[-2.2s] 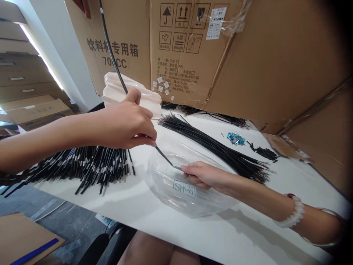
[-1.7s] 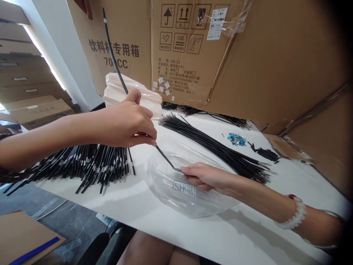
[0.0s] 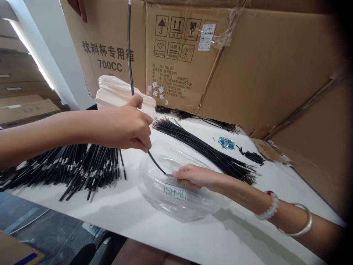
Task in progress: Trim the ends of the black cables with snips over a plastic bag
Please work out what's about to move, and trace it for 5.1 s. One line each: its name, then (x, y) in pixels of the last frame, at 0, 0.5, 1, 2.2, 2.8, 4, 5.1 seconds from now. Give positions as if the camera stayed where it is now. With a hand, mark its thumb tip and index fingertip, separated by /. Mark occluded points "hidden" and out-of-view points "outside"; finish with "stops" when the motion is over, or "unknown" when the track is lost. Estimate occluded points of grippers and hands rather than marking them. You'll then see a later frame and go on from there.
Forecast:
black cable: (132, 85) (136, 87) (129, 73) (172, 69) (168, 64) (191, 106) (180, 118)
red-handled snips: hidden hidden (189, 163) (185, 127) (200, 145) (180, 163) (183, 167)
left hand: (153, 147)/(137, 153) (149, 149)/(137, 152) (148, 141)/(135, 146) (185, 95)/(181, 105) (177, 99)/(174, 97) (182, 118)/(179, 129) (176, 125)/(174, 134)
right hand: (171, 174)/(184, 185) (171, 172)/(179, 180) (173, 168)/(181, 166) (173, 127)/(174, 133) (193, 145)/(191, 146) (185, 158)/(185, 164) (184, 166)/(187, 168)

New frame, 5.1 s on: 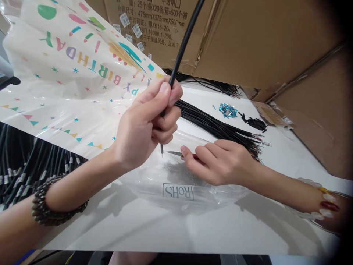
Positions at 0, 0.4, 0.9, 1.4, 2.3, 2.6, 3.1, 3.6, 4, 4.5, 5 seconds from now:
black cable: (178, 63) (167, 61) (167, 63) (166, 64) (168, 65) (163, 64) (169, 76) (162, 78) (153, 78) (154, 77) (139, 70)
red-handled snips: (184, 155) (183, 161) (184, 163) (185, 164) (183, 166) (181, 159) (180, 155) stops
left hand: (168, 86)/(166, 105) (155, 80)/(161, 98) (161, 78)/(161, 99) (159, 79)/(160, 98) (166, 80)/(163, 100) (159, 81)/(160, 100) (165, 104)/(169, 110) (160, 101)/(164, 109) (155, 102)/(158, 108) (156, 100)/(160, 107) (149, 89)/(155, 98)
right hand: (185, 152)/(191, 155) (185, 157)/(191, 161) (185, 161)/(190, 162) (187, 162)/(192, 163) (185, 161)/(191, 167) (184, 156)/(191, 160) (187, 150)/(186, 153) (186, 150)/(189, 154) (184, 152)/(186, 154) (186, 150)/(188, 154) (188, 151)/(188, 152)

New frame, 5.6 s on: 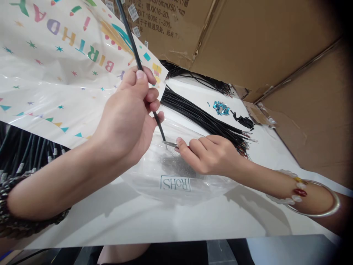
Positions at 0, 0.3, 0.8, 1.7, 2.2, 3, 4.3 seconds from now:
black cable: (136, 53) (136, 53) (139, 52) (135, 55) (156, 61) (141, 60) (134, 61)
left hand: (149, 80)/(149, 82) (149, 81)/(153, 81) (145, 71)/(159, 81) (144, 75)/(152, 82) (158, 86)/(165, 91) (147, 84)/(155, 91) (143, 87)/(156, 81)

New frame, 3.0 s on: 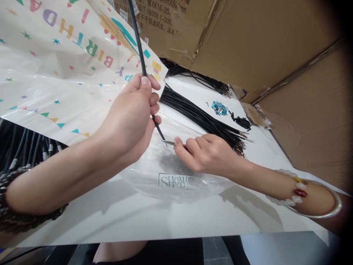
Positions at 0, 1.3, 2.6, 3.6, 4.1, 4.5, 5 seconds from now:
black cable: (141, 56) (134, 56) (168, 33) (205, 38) (205, 41) (205, 43) (205, 46)
red-handled snips: (177, 145) (176, 143) (192, 147) (189, 148) (192, 148) (191, 149) (189, 148)
left hand: (147, 81)/(155, 88) (143, 83)/(156, 78) (184, 97)/(169, 15) unknown
right hand: (181, 141)/(180, 142) (182, 139)/(180, 141) (189, 150)/(195, 141) (186, 149)/(191, 142) (189, 152)/(192, 144) (189, 150)/(193, 144) (187, 149)/(192, 145)

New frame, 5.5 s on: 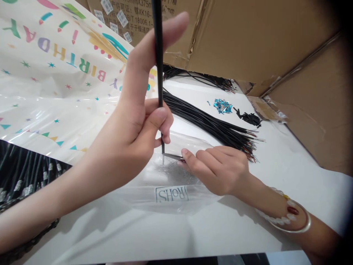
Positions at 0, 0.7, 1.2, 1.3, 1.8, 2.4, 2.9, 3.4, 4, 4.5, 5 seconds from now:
black cable: (160, 63) (146, 68) (147, 64) (148, 65) (153, 64) (157, 65) (163, 65) (163, 67) (166, 68) (165, 68) (168, 72)
red-handled snips: (183, 159) (174, 153) (180, 153) (179, 154) (180, 158) (181, 158) (184, 160) (182, 162) (183, 155) (178, 160) (181, 160)
right hand: (183, 158)/(186, 155) (181, 148)/(179, 149) (189, 147)/(187, 150) (190, 148)/(186, 152) (186, 154)/(187, 157) (187, 154)/(187, 155) (188, 156)/(187, 156) (187, 157)/(189, 160) (190, 151)/(191, 154) (183, 156)/(183, 156) (185, 157)/(185, 155)

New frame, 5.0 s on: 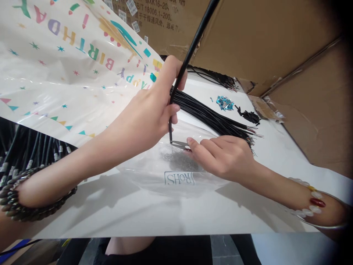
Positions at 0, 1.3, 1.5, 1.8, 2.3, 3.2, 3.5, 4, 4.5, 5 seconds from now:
black cable: (188, 57) (186, 57) (186, 58) (183, 57) (182, 57) (181, 58) (180, 57) (178, 57) (171, 57) (167, 55)
left hand: (172, 110)/(184, 93) (174, 108)/(179, 86) (175, 107)/(179, 86) (174, 105)/(177, 87) (174, 108)/(177, 86) (175, 110)/(178, 85) (175, 110)/(177, 83) (178, 110)/(174, 84) (177, 109)/(171, 82) (177, 106)/(165, 78)

